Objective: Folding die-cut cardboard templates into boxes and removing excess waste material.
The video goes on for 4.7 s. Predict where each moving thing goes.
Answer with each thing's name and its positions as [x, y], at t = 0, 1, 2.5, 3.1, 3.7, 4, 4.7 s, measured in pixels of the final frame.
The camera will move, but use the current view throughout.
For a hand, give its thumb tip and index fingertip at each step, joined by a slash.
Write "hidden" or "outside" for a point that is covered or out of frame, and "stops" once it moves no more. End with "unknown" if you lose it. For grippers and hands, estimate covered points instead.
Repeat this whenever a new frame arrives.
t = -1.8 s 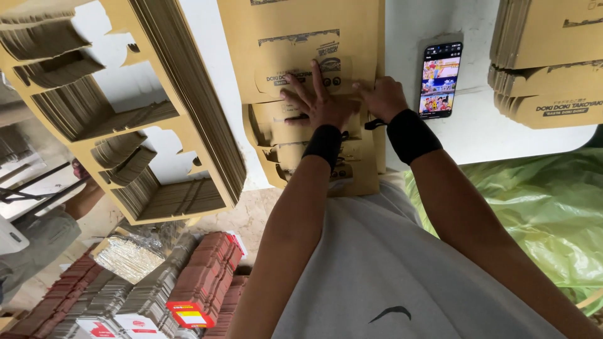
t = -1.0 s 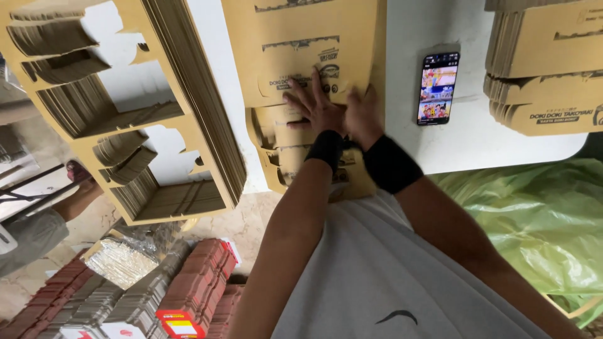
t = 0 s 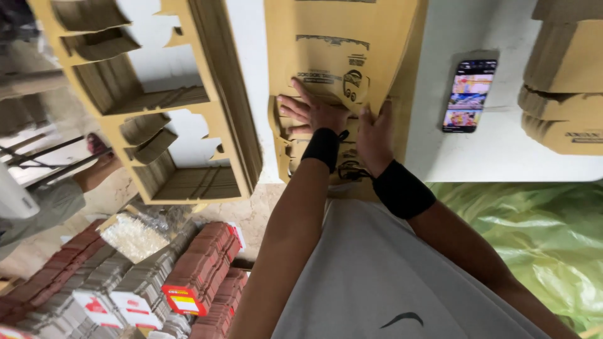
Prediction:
bunch of large die-cut cardboard sheets: [339, 75] [322, 70] [336, 94] stops
bunch of printed cardboard box blanks: [344, 146] [344, 146] [344, 146] [349, 237] [358, 229] [367, 235] [399, 261]
left hand: [347, 112]/[290, 82] [356, 113]/[322, 103] [343, 182]/[345, 177] [338, 189]/[339, 180] [346, 198]/[341, 199] [348, 195]/[349, 190] [355, 182]/[357, 179]
right hand: [369, 101]/[370, 93] [378, 92]/[385, 82] [382, 176]/[396, 170] [407, 172]/[395, 167] [349, 178]/[350, 175] [337, 183]/[347, 176] [358, 192]/[366, 183]

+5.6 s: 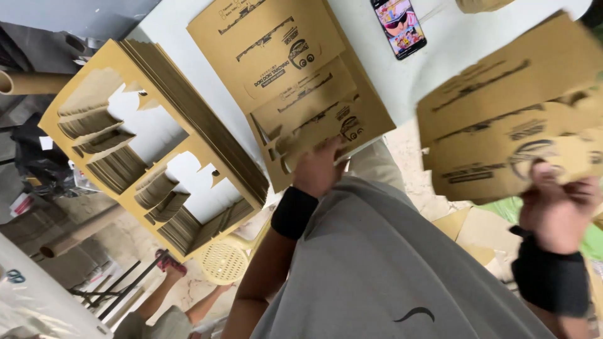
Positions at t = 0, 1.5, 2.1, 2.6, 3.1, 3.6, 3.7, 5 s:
bunch of large die-cut cardboard sheets: [287, 80] [287, 80] [287, 80] [287, 80] [287, 80] [287, 80] [288, 76] [321, 81]
bunch of printed cardboard box blanks: [509, 118] [349, 161] [358, 158] [435, 104] outside outside outside outside
left hand: [348, 158]/[341, 141] [303, 165]/[302, 132] [323, 167]/[317, 138] [367, 102]/[343, 89] [358, 171]/[342, 148] [351, 160]/[342, 153] [352, 161]/[344, 156] [320, 63]/[338, 15]
right hand: [535, 164]/[548, 159] [413, 121]/[412, 103] [411, 115]/[405, 93] [472, 111]/[467, 111] outside outside outside [417, 140]/[420, 127]

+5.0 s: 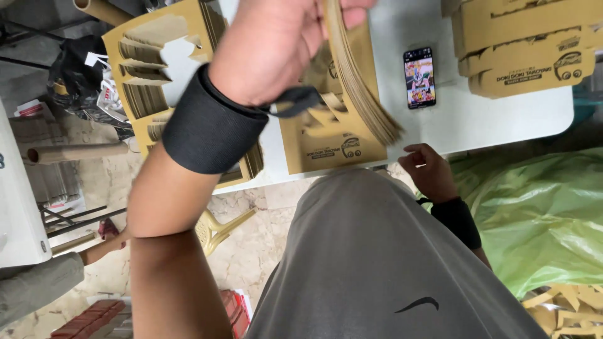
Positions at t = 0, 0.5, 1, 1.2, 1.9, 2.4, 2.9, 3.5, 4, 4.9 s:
bunch of large die-cut cardboard sheets: [344, 71] [448, 126] [529, 70] [407, 109] [331, 82] [300, 99] [303, 121] [316, 110] [314, 113] [319, 104]
left hand: outside [455, 75]/[493, 60] [336, 148]/[398, 114] [219, 108]/[254, 58] [214, 99]/[252, 78] [339, 128]/[342, 115] [333, 129]/[332, 133] [333, 134]/[330, 123] [335, 133]/[334, 128] [341, 130]/[334, 118]
right hand: [400, 162]/[407, 153] [434, 134]/[440, 148] [429, 125]/[432, 111] [433, 125]/[442, 121] [428, 123]/[437, 129] [385, 135]/[380, 140] [372, 147]/[374, 131] [422, 157]/[432, 138] [407, 155]/[428, 146] [407, 150]/[426, 144]

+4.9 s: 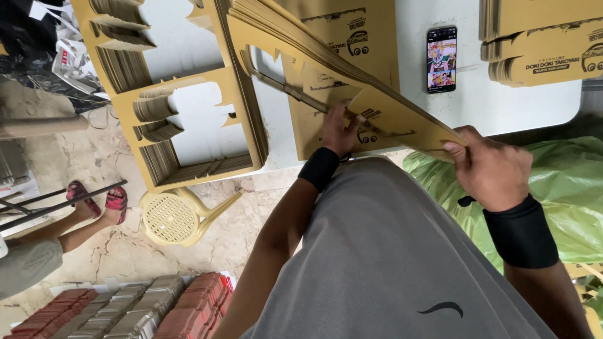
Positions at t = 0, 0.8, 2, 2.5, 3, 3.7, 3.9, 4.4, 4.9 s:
bunch of large die-cut cardboard sheets: [339, 85] [377, 80] [341, 70] [336, 69] [340, 70] [333, 69] [333, 71] [336, 72] [340, 64]
left hand: [363, 115]/[352, 100] [351, 74]/[359, 38] [299, 145]/[297, 148] [304, 144]/[294, 143] [303, 142]/[293, 144] [303, 146]/[293, 146] [302, 146]/[293, 146] [308, 141]/[297, 145] [304, 154]/[312, 148]
right hand: [449, 142]/[466, 137] [445, 135]/[435, 126] [388, 122]/[393, 122] [398, 131]/[410, 124] [307, 145]/[322, 151] [310, 144]/[320, 152] [312, 148]/[321, 154] [318, 148]/[322, 155] [304, 145]/[315, 149]

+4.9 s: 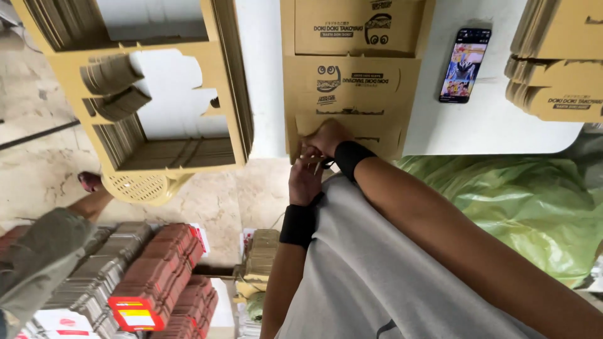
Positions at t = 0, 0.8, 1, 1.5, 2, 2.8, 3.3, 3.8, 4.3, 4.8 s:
bunch of large die-cut cardboard sheets: [356, 57] [349, 66] [347, 66] [349, 60] [344, 59] [344, 61] [341, 62] [340, 59] [341, 59] [345, 65]
left hand: [297, 155]/[306, 149] [285, 156]/[300, 156] [283, 157]/[299, 159] [287, 149]/[272, 150] [286, 149]/[277, 156] [373, 154]/[407, 114] [377, 155]/[411, 112] [369, 150]/[407, 110] [367, 148]/[407, 109] [363, 141]/[403, 108]
right hand: [299, 146]/[310, 152] [316, 147]/[333, 154] [318, 149]/[334, 159] [318, 151]/[337, 158] [393, 152]/[393, 161] [394, 153]/[377, 166] [389, 154]/[374, 169] [390, 154]/[372, 167] [387, 154]/[374, 168] [394, 155]/[380, 166]

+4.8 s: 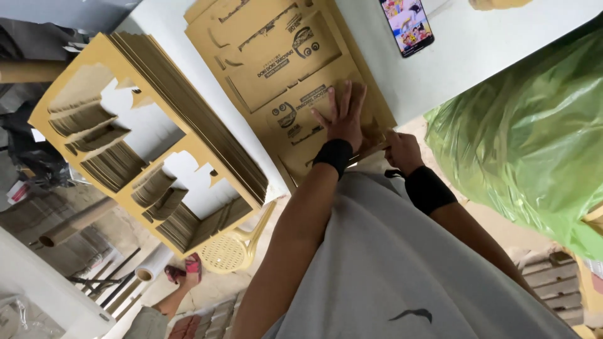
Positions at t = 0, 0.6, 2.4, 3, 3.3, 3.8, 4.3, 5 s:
left hand: [349, 132]/[362, 85] [360, 126]/[357, 84] [270, 134]/[268, 136] [276, 146]/[270, 153] [282, 150]/[275, 150] [281, 146]/[273, 149] [283, 145]/[276, 151] [276, 146]/[275, 150]
right hand: [385, 128]/[380, 145] [365, 129]/[376, 136] [277, 126]/[288, 132] [269, 148]/[288, 149] [297, 146]/[304, 145] [280, 142]/[295, 143] [288, 161]/[302, 161] [305, 154]/[316, 156]

